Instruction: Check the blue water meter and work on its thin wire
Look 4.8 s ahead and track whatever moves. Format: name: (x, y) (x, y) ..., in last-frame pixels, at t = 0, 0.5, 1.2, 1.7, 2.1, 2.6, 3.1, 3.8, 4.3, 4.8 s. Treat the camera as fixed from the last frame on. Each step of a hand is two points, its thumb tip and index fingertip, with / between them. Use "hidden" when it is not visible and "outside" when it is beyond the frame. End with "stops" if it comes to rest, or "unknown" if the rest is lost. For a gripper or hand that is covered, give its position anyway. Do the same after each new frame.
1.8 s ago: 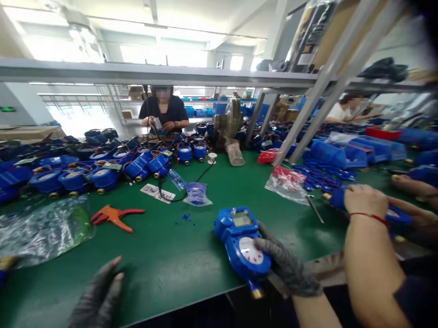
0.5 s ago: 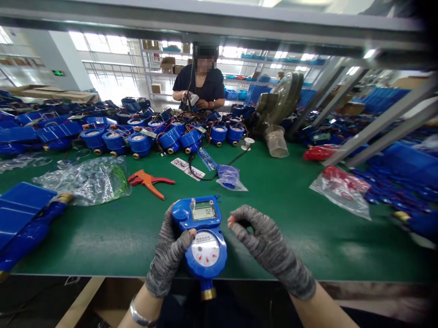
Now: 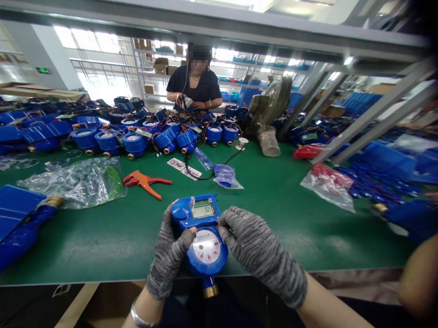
blue water meter: (202, 236) (201, 232) (201, 233) (200, 233) (204, 234) (200, 228) (197, 229) (206, 231) (193, 242) (184, 240)
left hand: (192, 225)/(177, 205) (191, 227)/(175, 206) (192, 227)/(175, 208) (193, 228)/(171, 208) (185, 241)/(167, 214) (188, 240)/(176, 213) (185, 244)/(172, 215) (195, 234)/(174, 210) (181, 221)/(175, 199) (172, 218)/(165, 201)
right hand: (223, 225)/(219, 223) (226, 240)/(219, 235) (219, 225)/(201, 213) (219, 217)/(208, 206) (219, 198)/(218, 198) (206, 250)/(202, 249) (200, 253)/(196, 248) (230, 199)/(225, 195) (220, 195)/(217, 194) (221, 194)/(219, 196)

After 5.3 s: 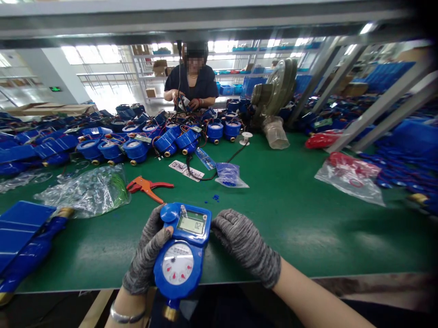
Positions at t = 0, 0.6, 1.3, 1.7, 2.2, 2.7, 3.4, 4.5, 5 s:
blue water meter: (182, 249) (182, 250) (184, 247) (181, 235) (173, 224) (175, 222) (171, 228) (171, 230) (177, 227)
left hand: (169, 227)/(163, 208) (169, 227)/(163, 209) (195, 274)/(168, 229) (178, 254)/(172, 230) (160, 243)/(167, 225) (164, 225)/(164, 225) (158, 217)/(156, 205) stops
right hand: (214, 228)/(211, 226) (217, 225)/(213, 230) (219, 208)/(218, 210) (219, 198)/(218, 199) (222, 199)/(221, 200) (222, 204)/(220, 204) (213, 209)/(210, 208) (206, 218)/(205, 219) (202, 219)/(205, 227)

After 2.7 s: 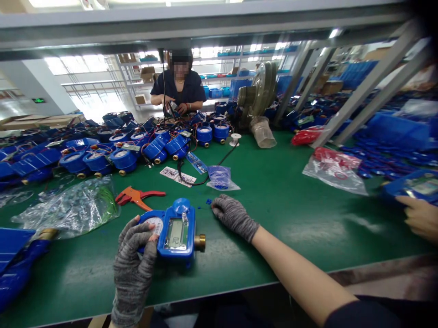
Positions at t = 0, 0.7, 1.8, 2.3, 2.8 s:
blue water meter: (166, 232) (165, 238) (164, 241) (168, 239) (166, 245)
left hand: (153, 238)/(153, 238) (147, 230)/(145, 217) (145, 229)/(145, 218) (143, 229)/(146, 219) (146, 267)/(134, 244)
right hand: (215, 208)/(214, 209) (205, 216)/(202, 214) (198, 226)/(198, 227) (194, 227)/(198, 235) (188, 244)/(194, 217)

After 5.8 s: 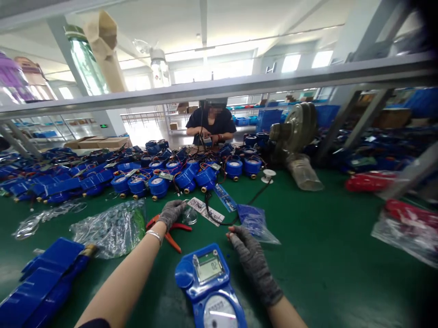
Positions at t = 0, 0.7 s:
right hand: (232, 233)/(230, 229) outside

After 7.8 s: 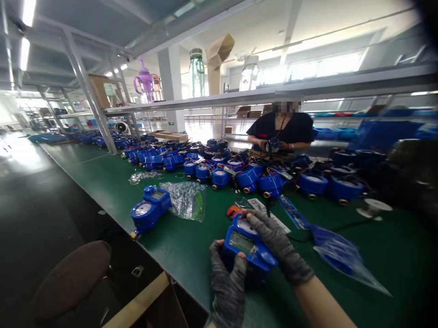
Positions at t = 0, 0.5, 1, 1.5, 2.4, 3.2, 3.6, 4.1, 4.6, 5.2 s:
thin green wire with seal: hidden hidden hidden (207, 155) (213, 269) (293, 320) outside outside (303, 327) outside
left hand: (238, 252)/(225, 240) (194, 180)/(189, 178) (190, 170)/(185, 169) (210, 139)/(208, 143) (217, 272)/(225, 271) (206, 259)/(207, 254) (237, 234)/(233, 240) (247, 250)/(247, 259) (255, 257)/(258, 265) (255, 257)/(257, 269)
right hand: (252, 222)/(250, 214) (252, 222)/(246, 214) (253, 221)/(246, 210) (262, 195)/(263, 182) (231, 291)/(219, 288) outside outside outside outside outside

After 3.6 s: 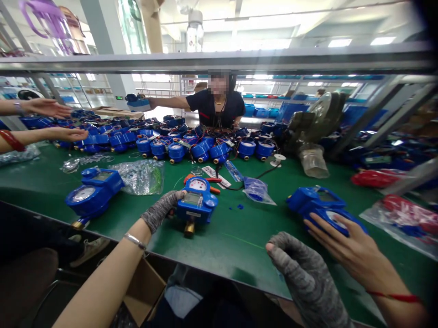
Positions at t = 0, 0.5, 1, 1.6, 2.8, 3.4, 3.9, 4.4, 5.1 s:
thin green wire with seal: (240, 239) (224, 244) (226, 236) (222, 239) (218, 236) hidden hidden (224, 260) (215, 255)
left hand: (185, 192)/(185, 199) (193, 202)/(195, 210) (199, 205)/(203, 212) (199, 206)/(203, 215) (201, 212)/(208, 222) (190, 273)/(193, 279) unknown
right hand: (321, 234)/(311, 232) (241, 250)/(245, 248) (242, 246)/(247, 243) (231, 245)/(239, 248) (225, 239)/(231, 248) (214, 233)/(212, 228) unknown

